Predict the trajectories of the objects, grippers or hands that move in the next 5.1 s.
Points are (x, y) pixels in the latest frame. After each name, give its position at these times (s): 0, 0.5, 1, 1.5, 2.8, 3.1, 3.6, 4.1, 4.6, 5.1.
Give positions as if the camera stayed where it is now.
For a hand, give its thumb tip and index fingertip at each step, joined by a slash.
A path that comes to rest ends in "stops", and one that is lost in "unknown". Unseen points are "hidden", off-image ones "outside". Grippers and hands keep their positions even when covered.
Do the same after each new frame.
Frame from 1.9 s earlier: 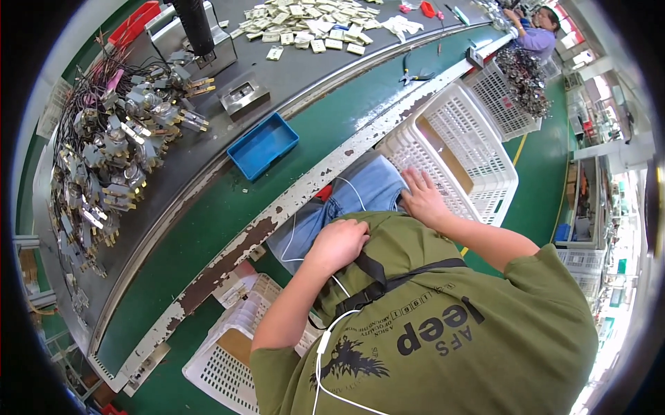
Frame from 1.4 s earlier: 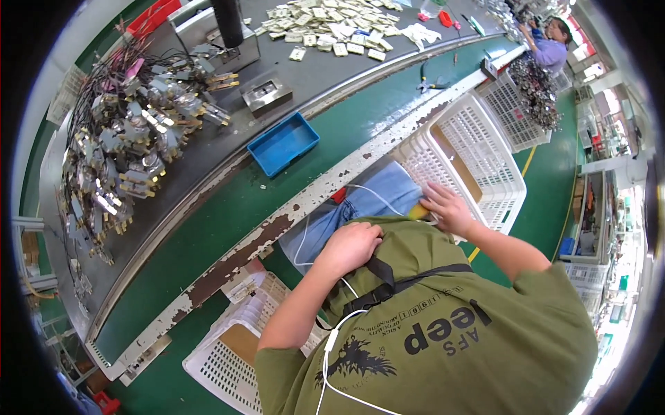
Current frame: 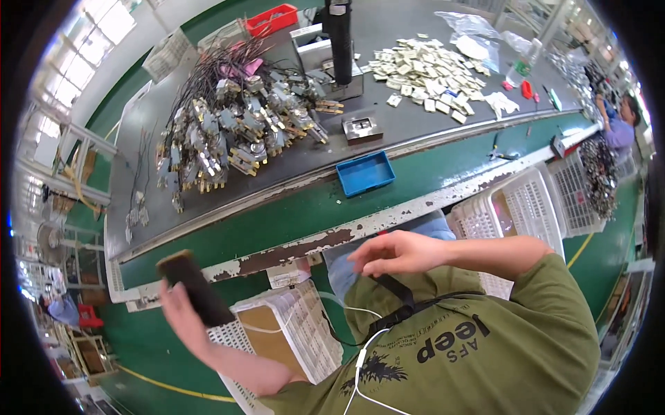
black smartphone: (195, 288) (263, 239) (275, 226) stops
small blue item with white wrapping: (451, 93) (451, 93) (431, 90) (502, 95) stops
grey thermostat with black lead: hidden hidden hidden hidden (213, 154) (236, 193) (242, 205) (259, 207) (291, 207) (349, 164)
cream plastic cover plate: (394, 101) (394, 101) (394, 101) (394, 101) (394, 101) (394, 101) (394, 101) (391, 102) (388, 104) (384, 122)
left hand: (180, 282)/(170, 272) (264, 231)/(244, 221) (271, 219)/(259, 209) (271, 164)/(246, 146) (215, 154)/(200, 135) (225, 186)/(218, 174) (237, 205)/(233, 187) (244, 215)/(244, 186) (273, 213)/(274, 181) (357, 172)/(326, 153)
right hand: (368, 273)/(351, 262) (440, 127)/(435, 108) (444, 96)/(445, 90) (500, 94)/(501, 87) (413, 118)/(406, 108) (393, 117)/(387, 108) (465, 85)/(464, 81) (404, 120)/(389, 111) (393, 112)/(387, 104) (368, 163)/(353, 137)

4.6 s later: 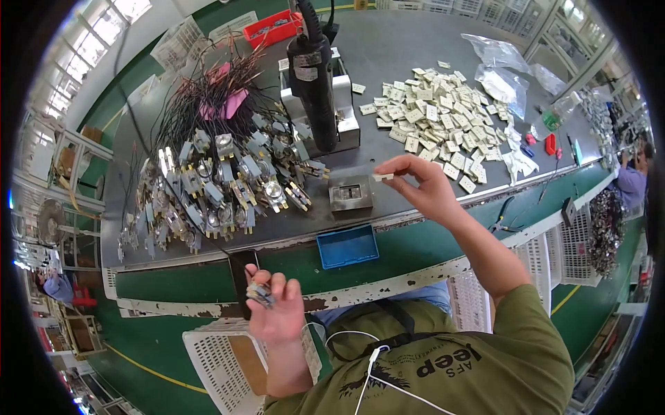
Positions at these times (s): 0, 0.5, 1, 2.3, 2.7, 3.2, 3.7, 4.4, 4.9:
grey thermostat with black lead: (261, 296) (322, 261) (329, 264) (343, 263) (341, 263) (290, 275) (284, 292) (248, 346) hidden
cream plastic cover plate: (383, 177) (371, 214) (354, 261) (356, 265) (352, 265) (282, 276) (269, 291) hidden hidden
left hand: (242, 303)/(245, 262) (328, 276)/(299, 241) (340, 281)/(313, 250) (356, 285)/(332, 255) (355, 283)/(333, 253) (284, 280)/(278, 251) (273, 304)/(261, 266) (240, 349)/(241, 344) (172, 288)/(160, 286)
right hand: (388, 184)/(383, 174) (345, 261)/(328, 236) (360, 276)/(342, 246) (364, 273)/(347, 255) (360, 274)/(343, 257) (353, 279)/(328, 261) (344, 297)/(318, 280) (384, 248)/(372, 233) (378, 250)/(366, 234)

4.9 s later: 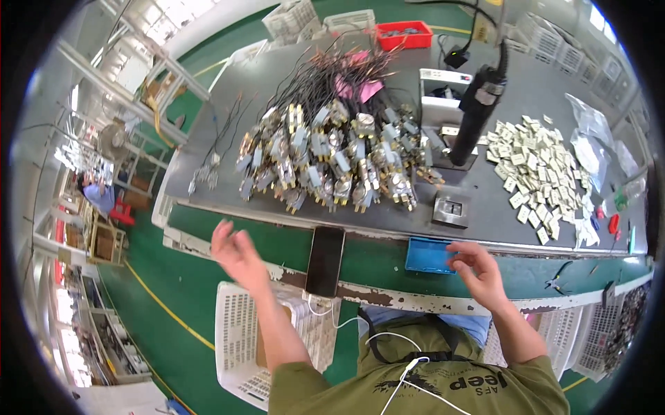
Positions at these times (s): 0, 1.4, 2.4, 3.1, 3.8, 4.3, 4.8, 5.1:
grey thermostat with black lead: hidden (409, 331) (422, 261) (433, 267) (435, 266) (433, 266) (412, 267) (384, 273)
cream plastic cover plate: (516, 200) (517, 200) (471, 252) (456, 266) (454, 267) (450, 268) (413, 265) (382, 266)
left hand: (248, 235)/(235, 228) (397, 358)/(401, 299) (424, 284)/(409, 242) (441, 295)/(426, 254) (444, 293)/(430, 252) (443, 292)/(428, 251) (411, 275)/(408, 249) (366, 280)/(376, 255)
right hand: (458, 265)/(454, 248) (510, 207)/(510, 189) (459, 271)/(453, 242) (446, 285)/(449, 252) (445, 283)/(449, 254) (445, 282)/(445, 256) (439, 285)/(434, 266) (432, 289)/(430, 263)

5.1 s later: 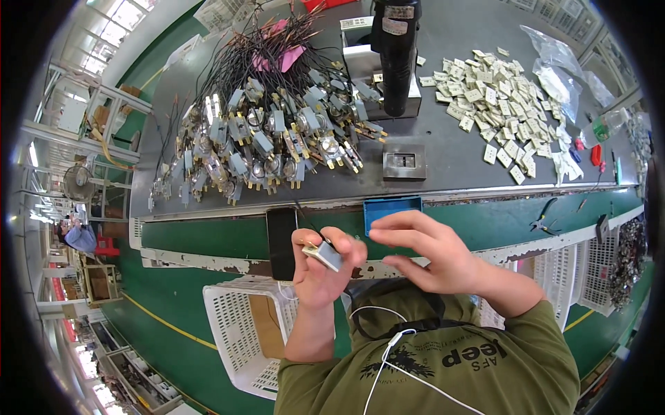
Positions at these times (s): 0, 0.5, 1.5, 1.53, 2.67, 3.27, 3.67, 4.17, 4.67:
grey thermostat with black lead: (325, 255) (368, 253) (265, 309) (267, 311) hidden hidden hidden hidden hidden
grey thermostat with black lead: hidden hidden hidden hidden hidden hidden (243, 120) (233, 130) (353, 284)
left hand: (307, 267)/(311, 237) (370, 266)/(358, 237) (257, 310)/(259, 305) (257, 308)/(259, 303) (233, 137)/(213, 124) (224, 122)/(211, 113) (250, 132)/(226, 111) (242, 134)/(219, 113) (350, 296)/(353, 253)
right hand: (390, 260)/(376, 234) (386, 257)/(375, 230) (440, 206)/(432, 187) (443, 206)/(435, 187) (426, 218)/(414, 202) (416, 227)/(406, 212) (410, 228)/(399, 213) (386, 235)/(372, 221) (387, 241)/(372, 221)

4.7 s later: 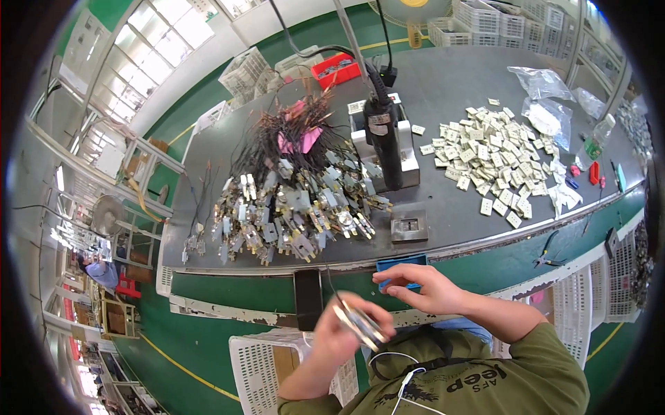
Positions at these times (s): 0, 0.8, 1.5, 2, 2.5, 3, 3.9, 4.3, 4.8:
grey thermostat with black lead: (359, 325) (381, 304) (384, 285) (387, 287) (388, 282) (391, 281) (336, 302) (267, 331) (287, 364)
cream plastic cover plate: (486, 206) (473, 205) (397, 274) (399, 284) (402, 285) (404, 287) (328, 299) hidden hidden
left hand: (357, 334)/(360, 301) (386, 315)/(360, 271) (387, 298)/(364, 254) (392, 299)/(373, 258) (396, 301)/(376, 266) (402, 300)/(380, 264) (324, 306)/(333, 280) (252, 342)/(247, 314) (280, 359)/(284, 354)
right hand: (391, 292)/(378, 277) (475, 217)/(471, 202) (405, 280)/(395, 259) (411, 291)/(390, 269) (408, 292)/(395, 270) (411, 292)/(397, 275) (401, 303)/(383, 281) (406, 301)/(388, 281) (453, 259)/(445, 244)

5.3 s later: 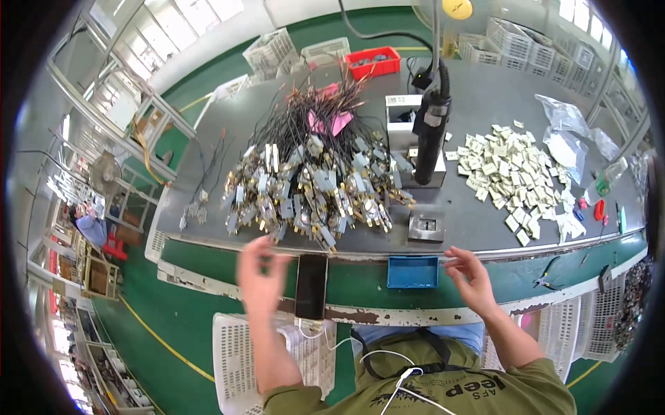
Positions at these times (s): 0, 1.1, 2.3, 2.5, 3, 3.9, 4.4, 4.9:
grey thermostat with black lead: hidden (364, 304) (381, 281) (389, 274) (393, 273) (411, 278) stops
cream plastic cover plate: hidden (498, 202) (443, 250) (438, 256) (422, 273) (423, 281) (423, 282) (417, 284)
left hand: (283, 262)/(259, 243) (384, 304)/(359, 288) (400, 290)/(378, 249) (402, 282)/(382, 245) (398, 290)/(379, 245) (421, 299)/(404, 265) stops
right hand: (452, 271)/(453, 248) (494, 209)/(502, 201) (437, 259)/(437, 239) (419, 271)/(408, 256) (421, 288)/(412, 254) (422, 288)/(421, 265) (426, 284)/(422, 268) (425, 286)/(412, 269)

